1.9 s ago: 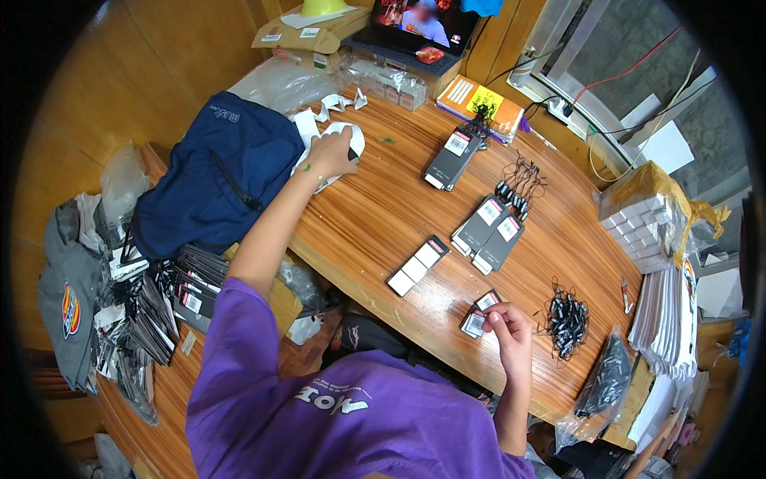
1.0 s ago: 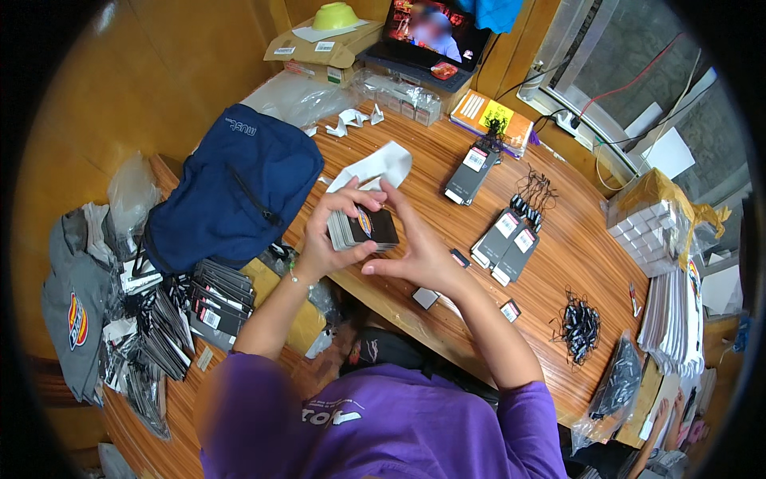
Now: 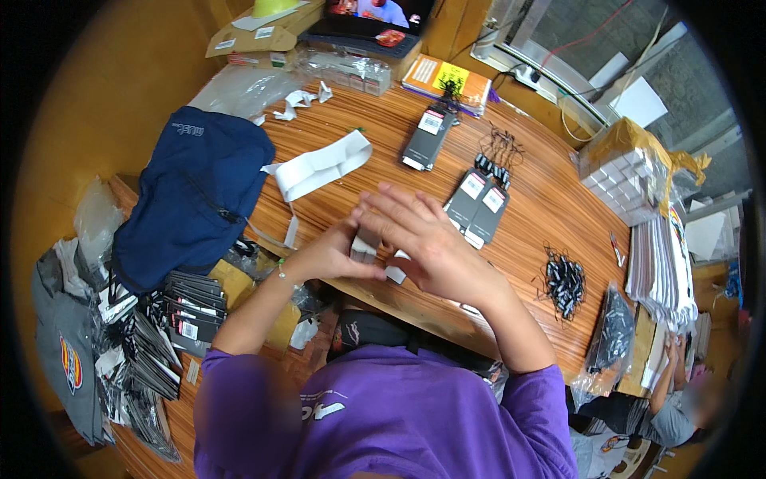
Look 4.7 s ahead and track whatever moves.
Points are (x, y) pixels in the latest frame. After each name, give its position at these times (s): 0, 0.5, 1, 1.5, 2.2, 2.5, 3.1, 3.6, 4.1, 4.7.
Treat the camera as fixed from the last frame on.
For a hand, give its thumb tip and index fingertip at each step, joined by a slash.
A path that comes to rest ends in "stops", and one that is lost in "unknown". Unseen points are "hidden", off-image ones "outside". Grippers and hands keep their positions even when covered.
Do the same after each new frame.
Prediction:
stack of dark logo tags: (366, 243) (463, 288) (466, 269) stops
dark hang tag with barcode label: hidden hidden hidden (446, 278) (459, 293) (464, 297) (472, 297) (478, 303) (549, 318) (557, 312)
black string with plastic seal: hidden hidden hidden hidden hidden hidden (593, 292) (610, 284) (617, 281) (596, 277)
left hand: (383, 278)/(386, 224) (398, 221)/(394, 173) (427, 245)/(431, 221) (442, 283)/(463, 246) (454, 276)/(454, 265) (462, 280)/(462, 272) (467, 282)/(469, 275) (476, 291)/(478, 288) (552, 313)/(554, 308) (558, 307)/(559, 303)
right hand: (398, 262)/(364, 216) (471, 284)/(473, 260) (488, 260)/(496, 245) (480, 289)/(499, 271) (475, 292)/(487, 279) (505, 288)/(511, 280) (597, 285)/(595, 287) (635, 279)/(631, 279) (642, 280)/(637, 274) (616, 268)/(611, 265)

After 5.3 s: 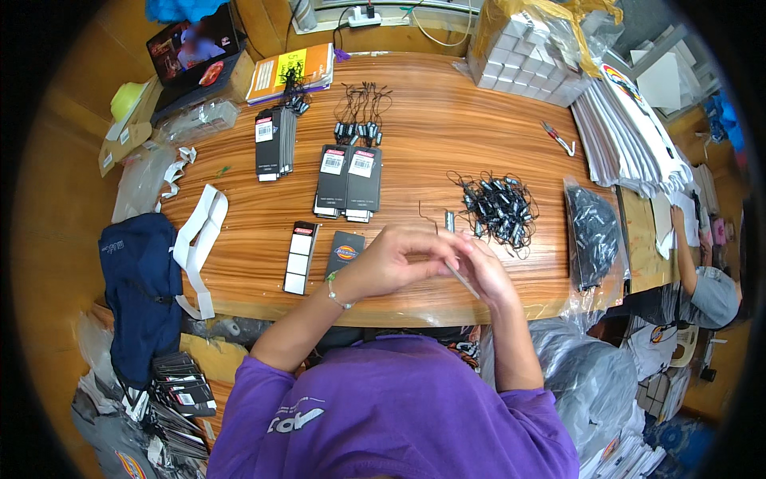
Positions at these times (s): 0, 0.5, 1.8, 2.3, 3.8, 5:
dark hang tag with barcode label: (462, 279) (439, 299) (414, 218) (419, 216) (432, 222) (447, 229)
black string with plastic seal: (449, 222) (432, 240) (434, 216) (431, 214) (424, 243) (466, 197)
left hand: (447, 274)/(452, 269) (431, 292)/(434, 290) (410, 212)/(409, 202) (414, 221)/(411, 215) (421, 232)/(418, 225) (306, 250)/(307, 216)
right hand: (466, 225)/(437, 238) (458, 220)/(443, 218) (437, 224)/(441, 223) (435, 222)/(437, 220) (436, 222)/(443, 213) (475, 197)/(475, 178)

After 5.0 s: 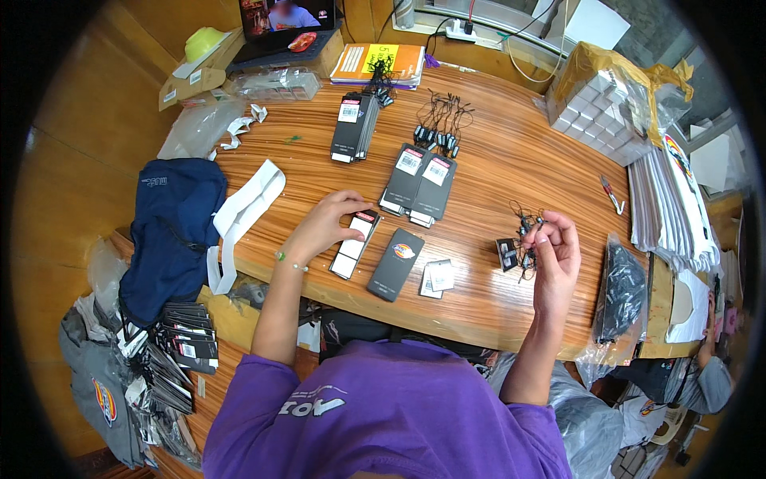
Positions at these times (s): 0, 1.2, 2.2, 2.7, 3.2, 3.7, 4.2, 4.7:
dark hang tag with barcode label: (507, 254) (490, 261) (490, 226) (489, 241) (494, 242) (488, 255) (482, 264) (474, 248)
black string with plastic seal: (531, 230) (503, 234) (510, 227) (521, 228) (501, 224) (494, 232) (492, 237) (494, 222)
long tag with white panels: (353, 244) (493, 243) (489, 238) (486, 236) hidden hidden hidden hidden
left hand: (361, 238)/(371, 206) (487, 243)/(489, 234) (479, 231)/(482, 228) (493, 249)/(494, 222) (485, 229)/(499, 211) (486, 236)/(500, 223) (486, 239)/(499, 230) (487, 226)/(501, 209)
right hand: (540, 232)/(543, 214) (497, 245)/(512, 220) (571, 219)/(564, 217) (572, 222)/(565, 219) (532, 223)/(535, 212) (505, 236)/(519, 219) (499, 239)/(514, 223) (487, 244)/(478, 245)

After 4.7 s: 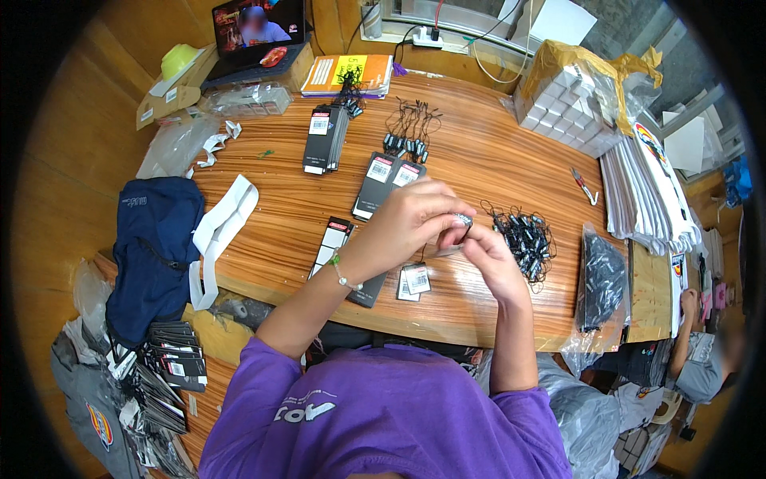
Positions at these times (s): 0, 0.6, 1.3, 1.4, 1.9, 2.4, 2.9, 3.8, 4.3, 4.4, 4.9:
dark hang tag with barcode label: (445, 248) (426, 242) (406, 195) stops
black string with plastic seal: (463, 222) (475, 199) (428, 128) (426, 129) (422, 149) (422, 149) hidden hidden hidden hidden hidden
dark hang tag with barcode label: hidden hidden (371, 272) (371, 272) (371, 272) (371, 272) (371, 272) (370, 270) (376, 271) (396, 279) (409, 272)
left hand: (456, 225)/(469, 208) (437, 234)/(446, 204) (412, 181)/(409, 161) (407, 181)/(406, 158) (361, 216)/(346, 181) (375, 256)/(373, 213) (375, 267)/(378, 225) (375, 265)/(376, 239) (378, 256)/(378, 245) (397, 267)/(396, 257) (404, 261)/(402, 253)
right hand: (458, 243)/(449, 246) (492, 177)/(476, 187) (449, 62)/(440, 72) (439, 69)/(430, 81) (455, 96)/(453, 107) (436, 218)/(437, 231) (540, 288)/(518, 305) (415, 279)/(425, 261) (415, 276)/(421, 266) (414, 267)/(425, 252) (512, 267)/(514, 269)

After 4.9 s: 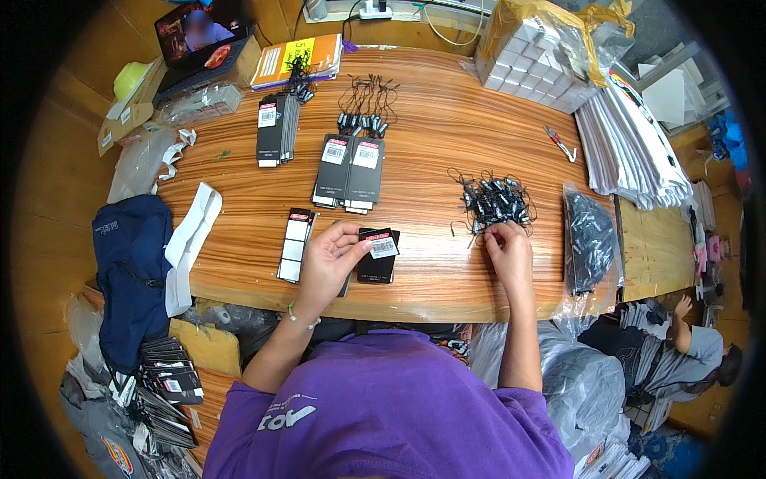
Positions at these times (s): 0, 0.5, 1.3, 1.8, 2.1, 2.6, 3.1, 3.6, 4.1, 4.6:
dark hang tag with barcode label: (377, 255) (377, 259) (434, 270) (408, 213) (410, 206) (409, 216) (416, 205) (416, 203) (378, 174) (385, 173)
black string with plastic seal: (485, 230) (495, 218) (452, 232) (467, 220) (429, 225) (428, 218) (425, 220) (429, 213) (428, 215) (435, 216)
left hand: (369, 244)/(367, 236) (372, 250)/(370, 240) (438, 259)/(442, 253) (403, 211)/(402, 197) (401, 208)/(402, 194) (406, 211)/(406, 201) (412, 219)/(412, 209) (413, 222)/(417, 207) (409, 228)/(418, 218) (413, 224)/(426, 220)
right hand: (490, 235)/(492, 237) (495, 223)/(499, 222) (495, 201)/(497, 193) (476, 201)/(477, 195) (433, 213)/(435, 204) (428, 207)/(432, 205) (426, 208)/(432, 205) (432, 203)/(441, 193) (431, 205)/(427, 200) (433, 196)/(436, 199)

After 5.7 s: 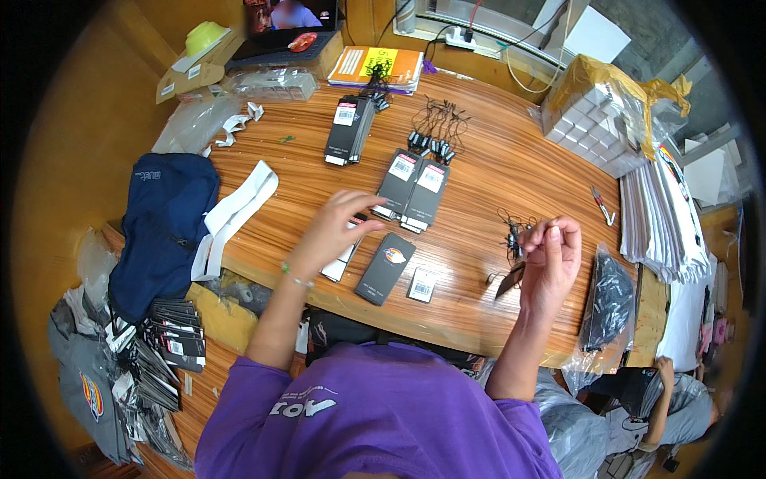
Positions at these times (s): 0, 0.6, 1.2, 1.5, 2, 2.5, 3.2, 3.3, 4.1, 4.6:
dark hang tag with barcode label: (510, 280) (487, 258) (472, 259) (463, 260) (449, 261) (462, 278) (444, 243) (432, 255) (437, 263) (436, 266)
black string with plastic seal: (523, 241) (469, 243) (469, 237) (468, 233) (478, 236) (465, 235) (477, 234) (467, 232) (454, 241) (460, 254)
long tag with white panels: (341, 254) (418, 239) (451, 238) (450, 238) (430, 195) (462, 268) (441, 240) (430, 253) (433, 263) (431, 268)
left hand: (379, 232)/(383, 195) (415, 233)/(415, 218) (450, 242)/(456, 229) (454, 243)/(458, 228) (457, 242)/(468, 236) (446, 233)/(448, 224) (456, 236)/(450, 227) (455, 235)/(453, 226) (452, 245)/(458, 238) (457, 256)/(462, 253)
right hand: (554, 229)/(553, 224) (473, 247)/(482, 234) (470, 243)/(483, 223) (471, 238)/(484, 219) (481, 226)/(477, 223) (552, 217)/(545, 217) (504, 227)/(499, 217) (484, 233)/(480, 218) (466, 250)/(480, 233) (461, 262)/(472, 254)

